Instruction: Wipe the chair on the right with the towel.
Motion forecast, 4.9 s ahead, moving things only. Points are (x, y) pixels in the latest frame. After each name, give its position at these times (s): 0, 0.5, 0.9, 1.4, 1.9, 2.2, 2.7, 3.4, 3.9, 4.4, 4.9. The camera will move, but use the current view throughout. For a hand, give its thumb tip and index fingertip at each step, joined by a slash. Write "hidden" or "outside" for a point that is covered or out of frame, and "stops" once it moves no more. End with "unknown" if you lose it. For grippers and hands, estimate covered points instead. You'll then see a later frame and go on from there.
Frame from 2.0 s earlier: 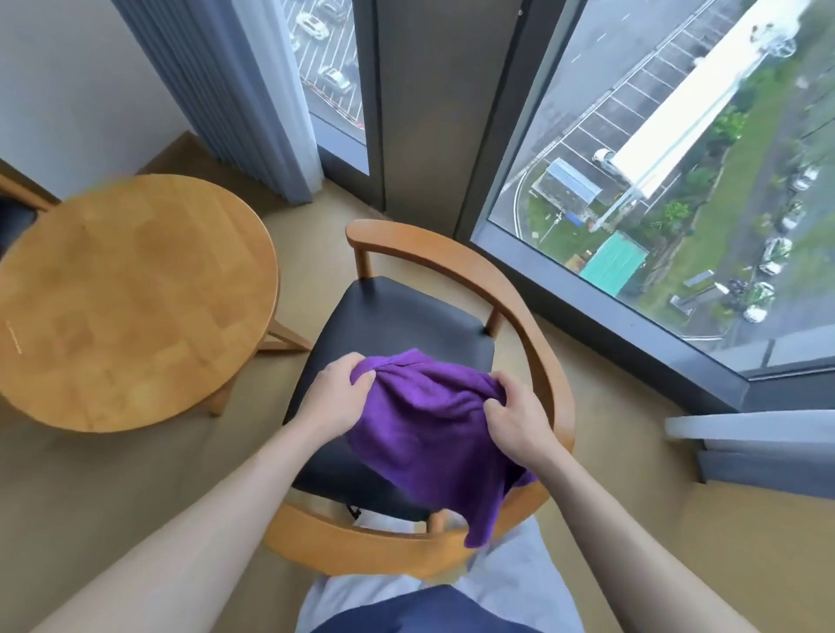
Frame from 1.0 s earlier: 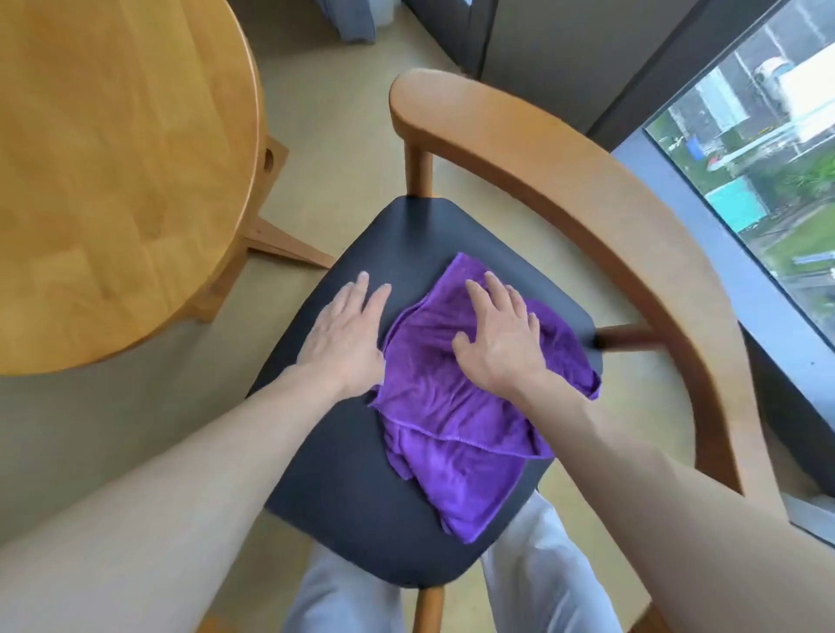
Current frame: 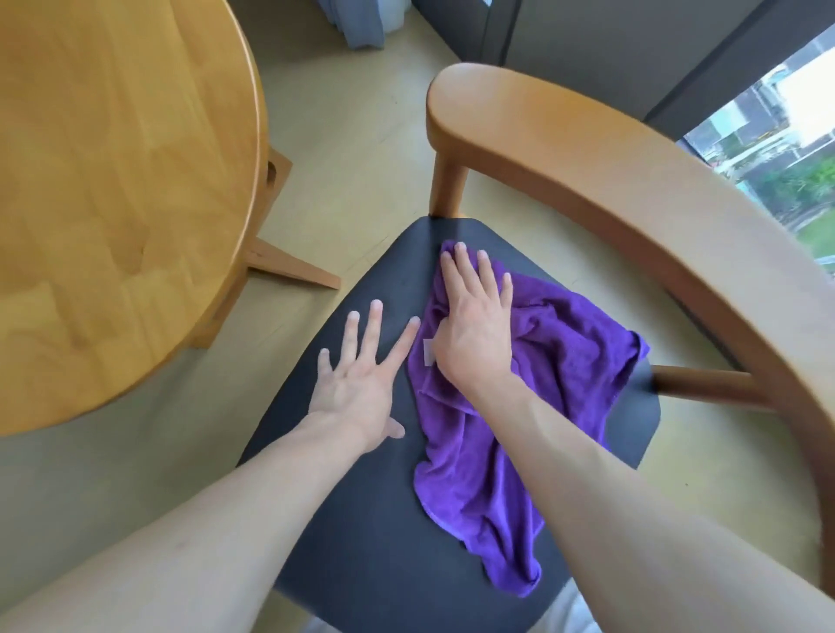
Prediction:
purple towel: (509, 398) (504, 400) (540, 431) (519, 416) (507, 391) (518, 411) (507, 383) (507, 396) (521, 410) (501, 389) (489, 394)
left hand: (398, 425)/(408, 316) (398, 426)/(406, 315) (394, 424)/(406, 314) (397, 425)/(402, 316) (402, 426)/(404, 316) (407, 423)/(405, 314) (408, 423)/(403, 313) (407, 424)/(404, 313) (406, 423)/(399, 312) (389, 441)/(374, 331) (387, 439)/(371, 331)
right hand: (443, 327)/(452, 251) (501, 296)/(487, 221) (463, 436)/(451, 394) (454, 352)/(450, 316) (454, 301)/(461, 238) (480, 372)/(440, 327) (447, 278)/(449, 249) (470, 344)/(445, 293) (468, 379)/(437, 318) (449, 321)/(436, 265) (463, 281)/(450, 249)

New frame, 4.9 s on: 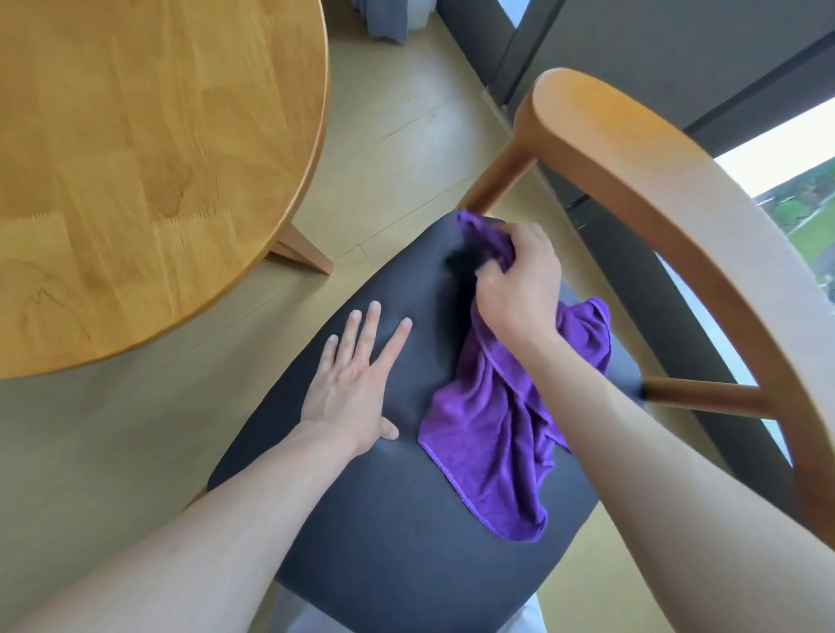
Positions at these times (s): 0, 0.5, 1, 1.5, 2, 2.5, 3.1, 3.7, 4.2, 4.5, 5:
purple towel: (511, 385) (506, 385) (505, 377) (497, 366) (499, 365) (493, 378) (491, 384) (494, 392) (477, 398) (488, 378) (465, 393)
left hand: (395, 423)/(399, 313) (395, 422)/(397, 314) (396, 419)/(400, 313) (398, 421)/(391, 313) (377, 458)/(357, 342) (370, 455)/(355, 342) (374, 453)/(356, 340) (369, 455)/(354, 341) (357, 468)/(320, 372) (330, 487)/(319, 377) (327, 484)/(317, 376)
right hand: (499, 275)/(488, 243) (496, 294)/(464, 264) (513, 273)/(499, 256) (454, 280)/(436, 245) (441, 275)/(435, 244) (462, 305)/(439, 275) (488, 328)/(457, 315) (476, 375)/(456, 352) (407, 478)/(382, 437) (439, 352)/(422, 302) (410, 365)/(388, 310)

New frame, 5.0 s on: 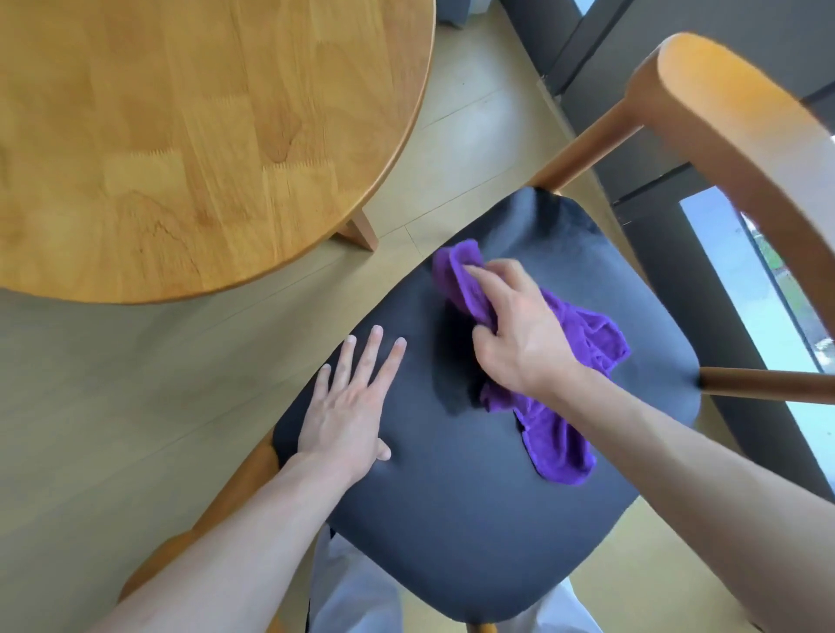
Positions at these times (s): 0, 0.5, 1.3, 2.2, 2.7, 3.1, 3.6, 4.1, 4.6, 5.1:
purple towel: (541, 359) (539, 364) (536, 372) (521, 358) (511, 356) (499, 355) (507, 375) (481, 389) (455, 382) (468, 383)
left hand: (386, 443)/(392, 334) (385, 444)/(388, 334) (352, 433)/(384, 351) (316, 465)/(327, 385) (266, 531)/(289, 490) (259, 533)/(286, 484) (261, 535)/(289, 464) (259, 536)/(296, 470) (267, 536)/(295, 445) (244, 521)/(209, 409)
right hand: (490, 327)/(466, 275) (459, 401)/(419, 344) (476, 360)/(444, 305) (396, 363)/(380, 300) (408, 349)/(382, 280) (391, 361)/(366, 325) (418, 345)/(386, 299) (361, 432)/(326, 393) (339, 397)/(329, 341) (379, 459)/(318, 443)

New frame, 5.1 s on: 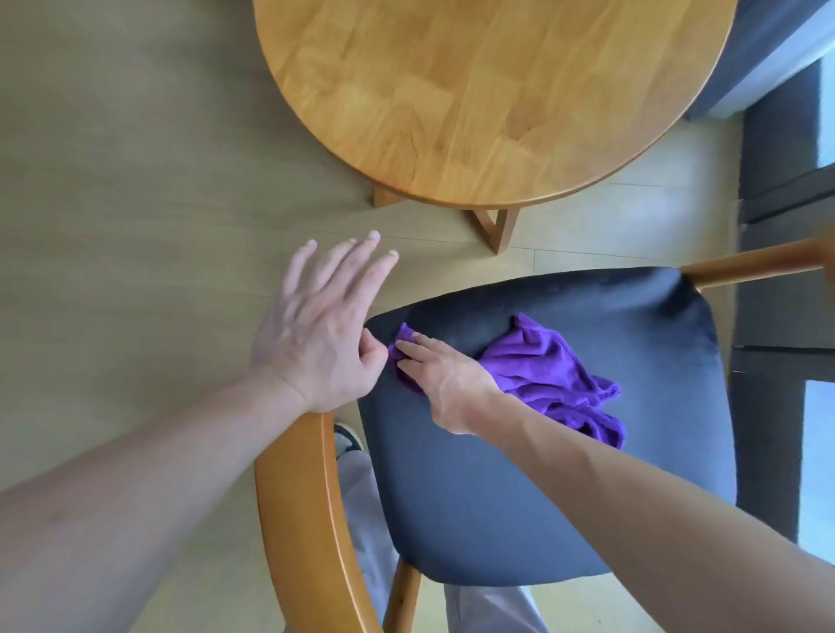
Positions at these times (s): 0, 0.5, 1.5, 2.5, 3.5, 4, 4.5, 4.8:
purple towel: (532, 378) (518, 384) (495, 375) (501, 414) (498, 444) (495, 472) (505, 473) (507, 463)
left hand: (362, 339)/(381, 261) (346, 439)/(342, 345) (338, 437)/(337, 353) (332, 511)/(300, 424) (334, 501)/(293, 416) (330, 498)/(289, 418) (332, 501)/(290, 421) (333, 505)/(292, 422)
right hand: (431, 387)/(396, 347) (399, 390)/(380, 331) (404, 357)/(384, 318) (367, 420)/(334, 382) (388, 512)/(367, 495) (414, 547)/(376, 534) (493, 592)/(479, 589) (416, 498)/(384, 454)

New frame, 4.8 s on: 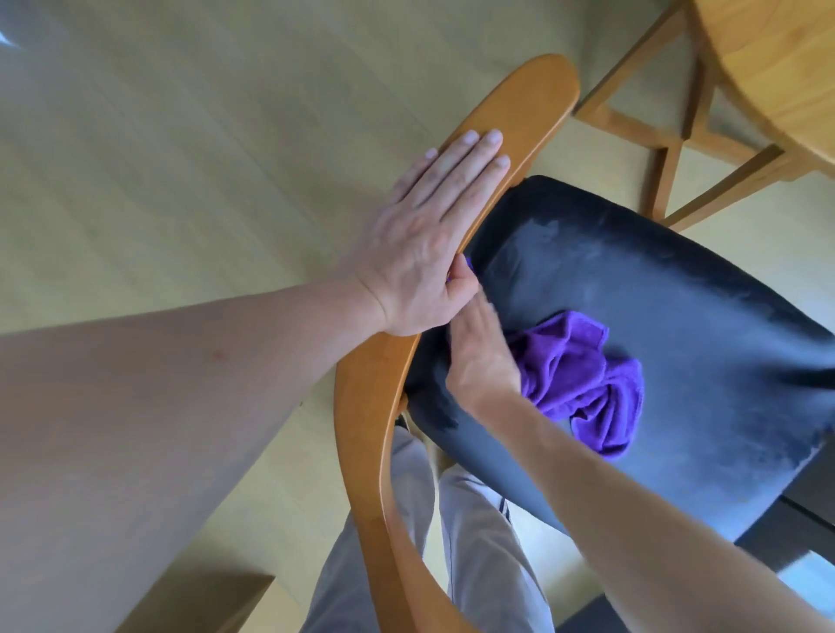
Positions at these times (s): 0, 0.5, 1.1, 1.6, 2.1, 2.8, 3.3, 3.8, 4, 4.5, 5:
purple towel: (564, 376) (541, 343) (553, 396) (548, 395) (554, 318) (579, 347) (557, 339) (565, 429) (572, 444) (561, 453) (569, 355)
left hand: (457, 254)/(490, 150) (457, 257)/(494, 154) (460, 255)/(497, 153) (462, 255)/(495, 154) (457, 254)/(494, 152) (457, 263)/(506, 162) (457, 261)/(508, 163) (459, 263)/(508, 166) (462, 260)/(511, 159) (462, 260)/(510, 161) (435, 360)/(450, 269)
right hand: (460, 344)/(462, 290) (539, 276)/(536, 227) (509, 368)/(487, 343) (471, 370)/(474, 310) (546, 270)/(582, 227) (532, 301)/(574, 259) (543, 288)/(585, 245) (508, 425)/(520, 353) (534, 425)/(545, 352) (509, 445)/(520, 370) (583, 247)/(620, 208)

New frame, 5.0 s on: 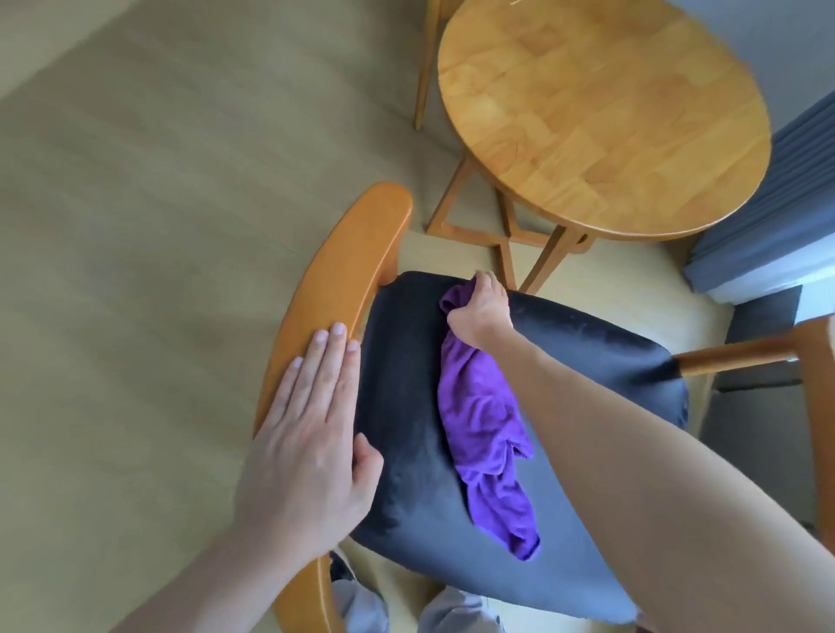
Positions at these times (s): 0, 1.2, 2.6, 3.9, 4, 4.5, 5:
purple towel: (480, 411) (534, 500) (476, 510) (550, 516) (557, 527) (573, 522) (543, 524)
left hand: (355, 437)/(348, 344) (390, 629)/(314, 542) outside outside outside outside outside
right hand: (459, 315)/(475, 281) (501, 571)/(473, 565) (426, 570)/(398, 560) (633, 591)/(617, 606) (616, 601)/(610, 615) (626, 595)/(589, 615) (573, 590)/(535, 608)

